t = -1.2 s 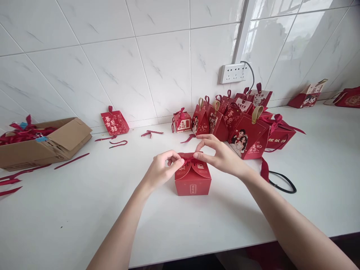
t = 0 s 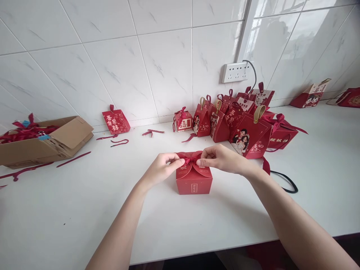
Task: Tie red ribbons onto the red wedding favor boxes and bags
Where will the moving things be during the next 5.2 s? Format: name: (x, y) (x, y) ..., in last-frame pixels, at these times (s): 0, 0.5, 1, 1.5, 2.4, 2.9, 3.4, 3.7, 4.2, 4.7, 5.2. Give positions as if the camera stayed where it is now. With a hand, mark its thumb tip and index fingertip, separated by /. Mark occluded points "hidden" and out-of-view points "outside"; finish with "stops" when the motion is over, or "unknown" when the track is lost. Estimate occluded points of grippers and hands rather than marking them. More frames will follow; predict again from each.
left hand: (186, 159)/(181, 169) (185, 157)/(180, 168) (184, 156)/(178, 168) (184, 156)/(175, 167) (183, 156)/(173, 166) (183, 156)/(174, 166) (183, 155)/(173, 166) (185, 158)/(183, 166) (184, 158)/(180, 166) (181, 162)/(176, 168) (180, 163)/(176, 167)
right hand: (195, 163)/(205, 167) (195, 164)/(204, 161) (196, 156)/(207, 160) (197, 159)/(205, 161) (204, 153)/(212, 164) (204, 156)/(211, 162) (202, 147)/(216, 163) (196, 159)/(210, 166) (197, 156)/(212, 165) (199, 156)/(216, 163) (203, 160)/(214, 166)

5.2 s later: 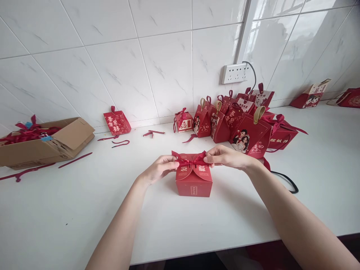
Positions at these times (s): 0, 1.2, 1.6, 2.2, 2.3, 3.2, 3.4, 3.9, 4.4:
red favor box with ribbon bow: (193, 175) (195, 170) (194, 171) (194, 171) (194, 171) (180, 180) (180, 180) (181, 158) (180, 155)
left hand: (181, 164)/(177, 168) (178, 163)/(170, 167) (180, 158)/(174, 167) (179, 162)/(172, 167) (178, 163)/(171, 167) (158, 142)/(160, 144) (170, 166)/(175, 153) (175, 155)/(168, 140) (182, 156)/(168, 142)
right hand: (203, 161)/(215, 167) (204, 157)/(216, 162) (204, 153)/(215, 161) (204, 158)/(216, 162) (205, 158)/(216, 162) (210, 159)/(208, 163) (203, 171)/(191, 153) (194, 173)/(187, 140) (194, 152)/(199, 158)

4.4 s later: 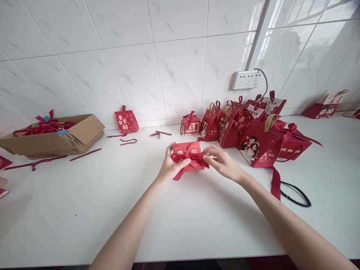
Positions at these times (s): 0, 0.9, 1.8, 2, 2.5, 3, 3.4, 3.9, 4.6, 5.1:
red favor box with ribbon bow: (188, 157) (188, 158) (189, 157) (190, 157) (189, 157) (191, 157) (192, 158) (193, 158) stops
left hand: (190, 158)/(176, 143) (191, 157)/(178, 148) (192, 156)/(177, 147) (193, 157)/(177, 146) (180, 150)/(174, 151) (183, 150)/(178, 158) (184, 153)/(181, 152) (182, 151)/(180, 156) stops
right hand: (203, 156)/(207, 161) (201, 174)/(207, 183) (208, 149)/(210, 166) (203, 151)/(203, 164) (201, 154)/(208, 162) (201, 160)/(209, 165) (203, 160)/(210, 166) (205, 156)/(212, 162) (206, 153)/(218, 160) (211, 154)/(204, 145)

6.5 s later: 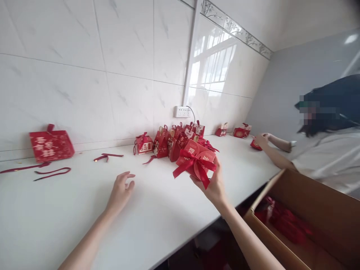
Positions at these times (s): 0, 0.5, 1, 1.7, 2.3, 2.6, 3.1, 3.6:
red favor box with ribbon bow: (197, 161) (355, 218) (260, 200) (177, 174) (174, 175) (175, 178) (177, 185) (180, 206)
right hand: (193, 175)/(213, 153) (349, 230)/outside (271, 222)/(270, 173) (201, 178)/(200, 185) (195, 207)/(197, 213) (180, 205)/(180, 211) (194, 241)/(194, 247) (203, 227)/(192, 183)

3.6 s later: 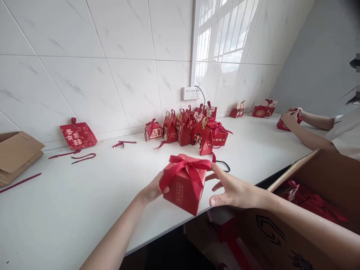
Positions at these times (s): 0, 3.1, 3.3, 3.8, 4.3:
left hand: (168, 188)/(181, 171) (168, 174)/(171, 171) (142, 173)/(144, 164) (100, 160)/(94, 152) (100, 142)/(93, 137)
right hand: (207, 202)/(198, 164) (221, 179)/(233, 186) (177, 185)/(186, 190) (146, 169)/(149, 175) (145, 171)/(151, 174)

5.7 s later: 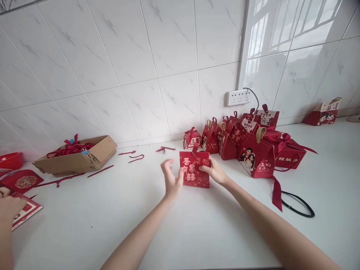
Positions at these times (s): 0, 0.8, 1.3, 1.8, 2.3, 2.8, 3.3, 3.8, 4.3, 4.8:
red favor bag with ribbon loop: (195, 169) (201, 186) (201, 186) (201, 188) (201, 189) (208, 176) (211, 177) (211, 179) (212, 185) (206, 181)
left hand: (182, 168)/(177, 161) (192, 171)/(191, 171) (194, 172)/(192, 172) (192, 170)/(191, 167) (190, 171)/(192, 176) (192, 178)/(191, 180) (198, 194)/(196, 194) (198, 195)/(196, 197) (190, 179)/(195, 175) (187, 172)/(190, 169)
right hand: (200, 166)/(198, 160) (198, 172)/(195, 172) (196, 168)/(195, 171) (198, 168)/(194, 166) (196, 171)/(199, 153) (199, 176)/(192, 172) (198, 187)/(200, 188) (198, 186)/(198, 187) (201, 174)/(197, 171) (192, 169)/(195, 167)

